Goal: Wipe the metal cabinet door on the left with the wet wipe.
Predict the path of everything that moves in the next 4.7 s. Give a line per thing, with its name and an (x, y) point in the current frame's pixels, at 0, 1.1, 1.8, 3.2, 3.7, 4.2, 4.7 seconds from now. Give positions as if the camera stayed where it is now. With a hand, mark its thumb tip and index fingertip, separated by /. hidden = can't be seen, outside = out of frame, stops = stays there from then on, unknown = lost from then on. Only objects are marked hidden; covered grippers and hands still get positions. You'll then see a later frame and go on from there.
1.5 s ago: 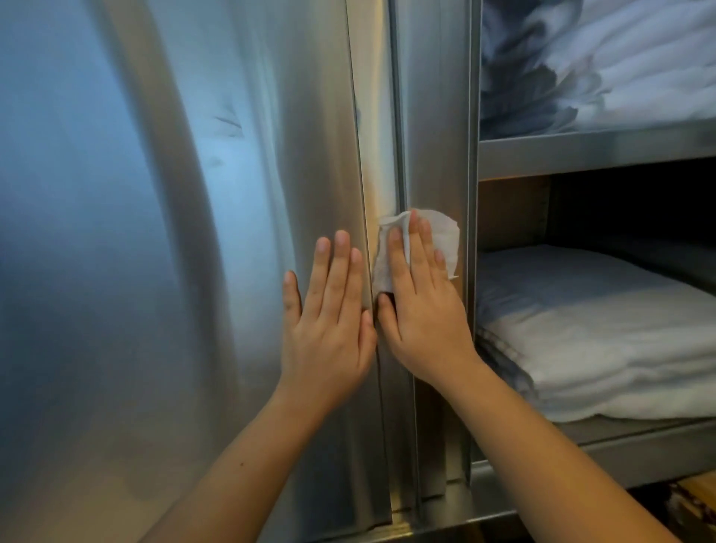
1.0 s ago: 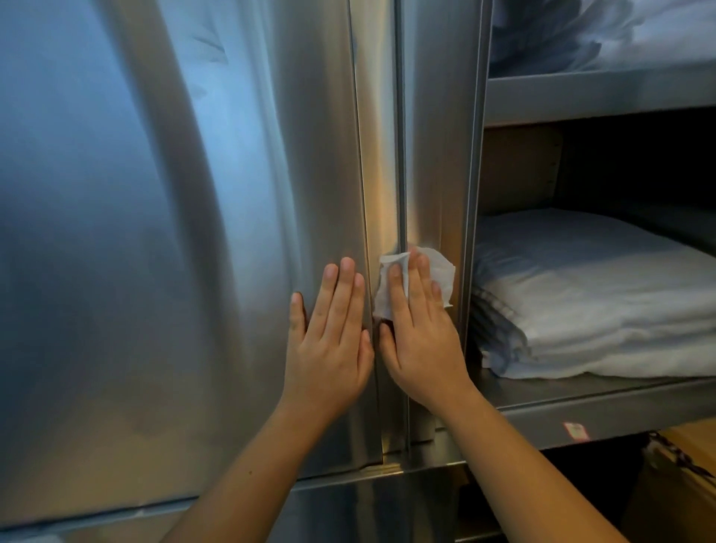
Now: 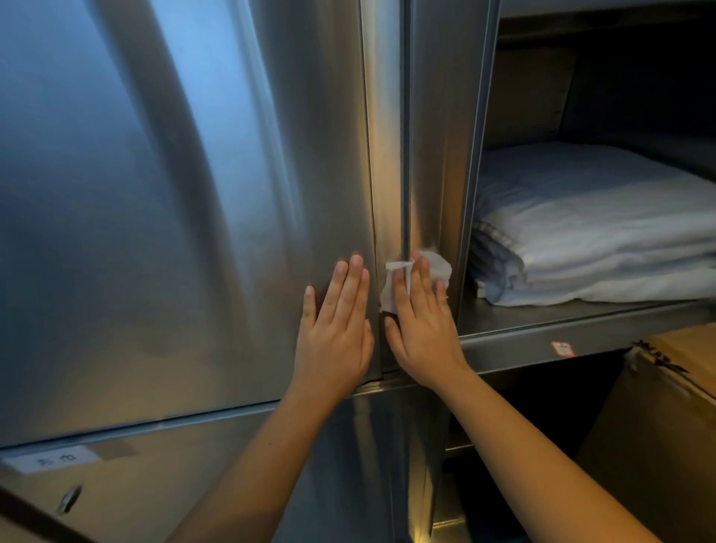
white wet wipe: (415, 282) (417, 360) (415, 205) outside outside hidden hidden
left hand: (364, 316)/(359, 264) (365, 315)/(358, 264) (351, 236)/(341, 171) outside outside outside outside
right hand: (389, 312)/(401, 260) (391, 400)/(401, 359) (380, 243)/(401, 183) outside unknown

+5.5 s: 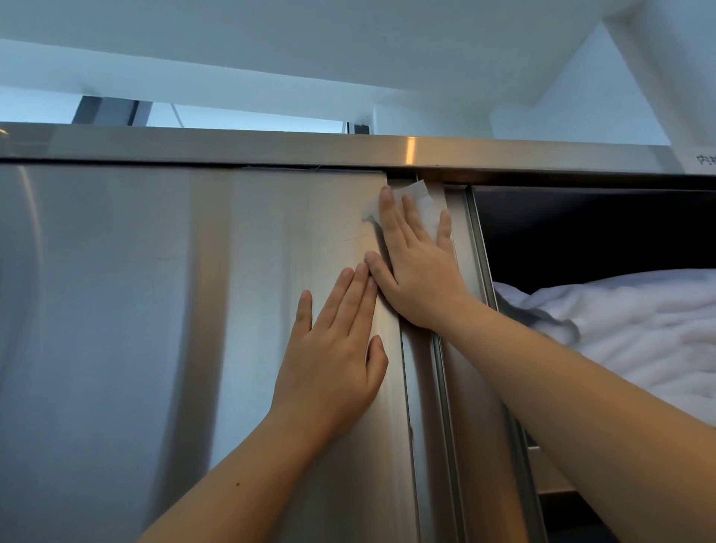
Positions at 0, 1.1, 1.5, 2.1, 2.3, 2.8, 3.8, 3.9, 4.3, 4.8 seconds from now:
white wet wipe: (404, 213) (396, 200) (395, 190) (397, 275) (401, 297) (409, 375) (414, 426) (411, 402) (422, 511) outside
left hand: (377, 332)/(368, 277) (371, 332)/(362, 278) (374, 331)/(365, 273) (364, 403)/(344, 337) (364, 424)/(345, 357) (366, 472)/(343, 399) (364, 512)/(349, 431) (362, 512)/(346, 431) outside/(356, 504) outside
right hand: (367, 247)/(386, 186) (358, 234)/(372, 181) (358, 223)/(374, 172) (361, 319)/(376, 255) (362, 346)/(378, 281) (369, 440)/(385, 362) (381, 489)/(394, 413) (381, 462)/(391, 388) outside/(402, 489) outside

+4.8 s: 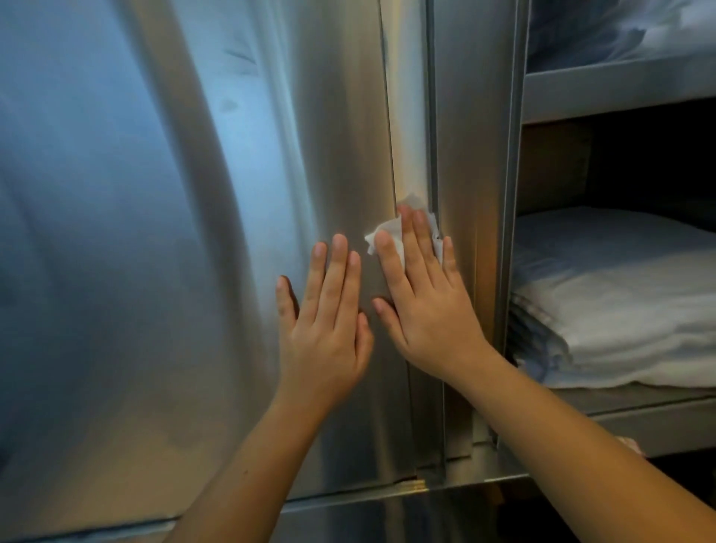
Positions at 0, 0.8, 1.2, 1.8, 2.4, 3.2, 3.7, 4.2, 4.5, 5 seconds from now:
white wet wipe: (404, 237) (406, 277) (412, 362) (418, 413) (424, 452) (424, 460) (413, 363) (401, 200) (393, 88) outside
left hand: (359, 302)/(346, 247) (359, 364)/(352, 314) (360, 363)/(352, 312) (366, 420)/(365, 365) (367, 429)/(367, 372) (368, 427)/(371, 372) (362, 359)/(349, 305) (332, 221)/(314, 153) (318, 128)/(298, 40) outside
right hand: (373, 285)/(388, 220) (381, 320)/(392, 263) (389, 396)/(398, 344) (396, 448)/(405, 397) (399, 490)/(410, 427) (401, 504)/(405, 443) (383, 408)/(396, 344) (362, 260)/(382, 182) (349, 164)/(366, 63) outside

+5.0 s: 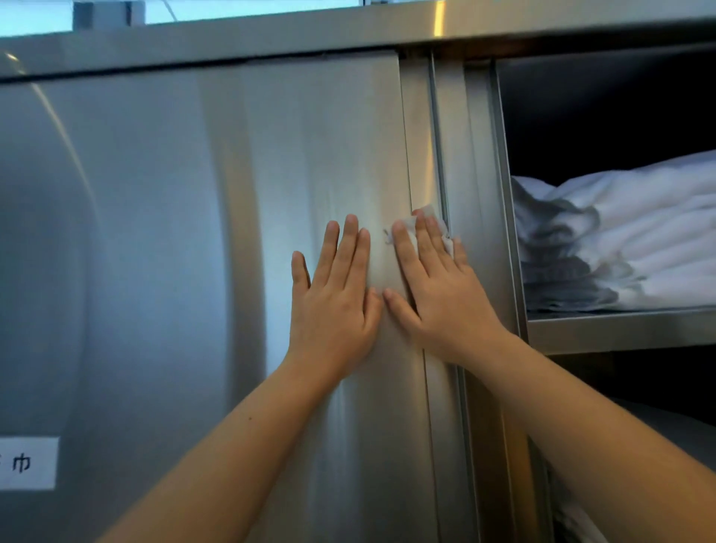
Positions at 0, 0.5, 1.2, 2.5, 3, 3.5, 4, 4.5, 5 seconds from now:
white wet wipe: (417, 233) (411, 143) (404, 69) (421, 277) (431, 378) (437, 442) outside outside outside
left hand: (372, 281)/(360, 224) (367, 211)/(354, 153) (369, 221)/(349, 157) (366, 379)/(358, 324) (369, 398)/(359, 337) (398, 493)/(385, 426) outside outside outside
right hand: (381, 281)/(401, 215) (377, 187)/(391, 119) (365, 109)/(383, 49) (384, 325)/(401, 260) (396, 429)/(416, 362) (404, 502)/(420, 428) outside outside outside

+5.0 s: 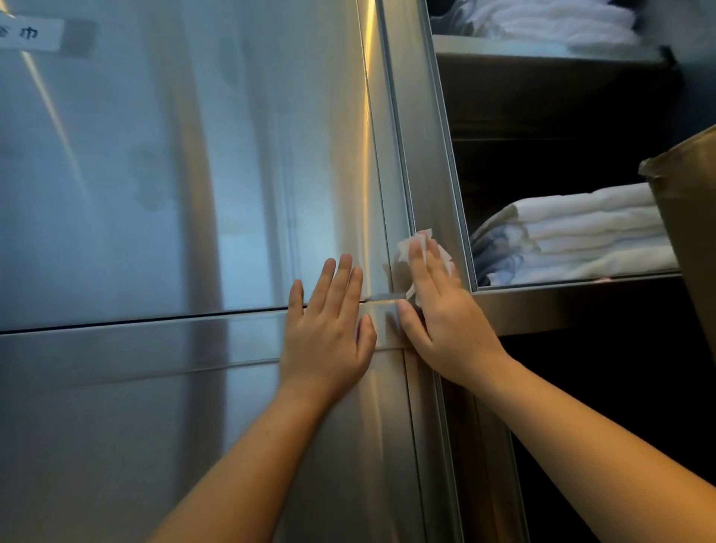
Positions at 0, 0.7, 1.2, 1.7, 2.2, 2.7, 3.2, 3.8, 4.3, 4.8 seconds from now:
white wet wipe: (425, 260) (495, 376) (477, 357) (486, 368) (494, 371) (495, 368) (504, 385) (519, 468) (525, 524) (526, 532)
left hand: (365, 313)/(354, 271) (434, 408)/(424, 349) (433, 407)/(419, 350) (436, 407)/(422, 348) (435, 407)/(419, 348) (436, 408)/(420, 348) (436, 409)/(424, 349) (466, 498)/(456, 433) (470, 504)/(453, 436) (470, 503)/(457, 438)
right hand: (395, 298)/(415, 236) (471, 422)/(480, 367) (446, 398)/(458, 342) (455, 415)/(470, 356) (464, 398)/(482, 347) (470, 392)/(483, 349) (472, 410)/(485, 353) (486, 498)/(499, 433) outside/(502, 482) outside/(507, 490)

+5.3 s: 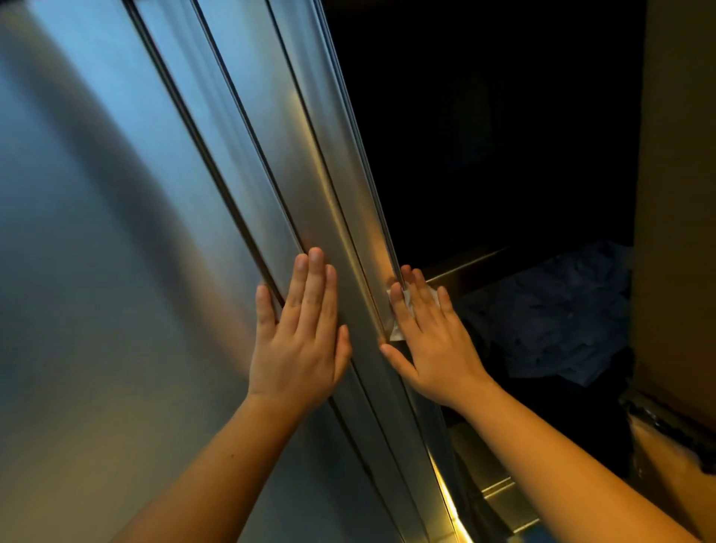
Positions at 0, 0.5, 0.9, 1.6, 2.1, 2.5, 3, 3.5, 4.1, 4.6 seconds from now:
white wet wipe: (412, 310) (411, 314) (431, 379) (451, 443) (467, 493) (469, 502) (447, 435) (410, 316) (352, 144) (325, 49)
left hand: (346, 316)/(326, 258) (364, 347)/(341, 292) (384, 400)/(367, 354) (403, 458)/(389, 419) (402, 468)/(392, 432) (403, 472)/(391, 435) (381, 421)/(366, 380) (315, 289)/(296, 226) (233, 160)/(215, 78) (243, 157)/(234, 70)
right hand: (381, 340)/(398, 272) (377, 347)/(397, 280) (401, 405)/(422, 345) (425, 469)/(440, 421) (446, 518)/(452, 465) (450, 520)/(456, 470) (426, 452)/(438, 403) (381, 344)/(398, 283) (313, 174)/(341, 86) (287, 93)/outside

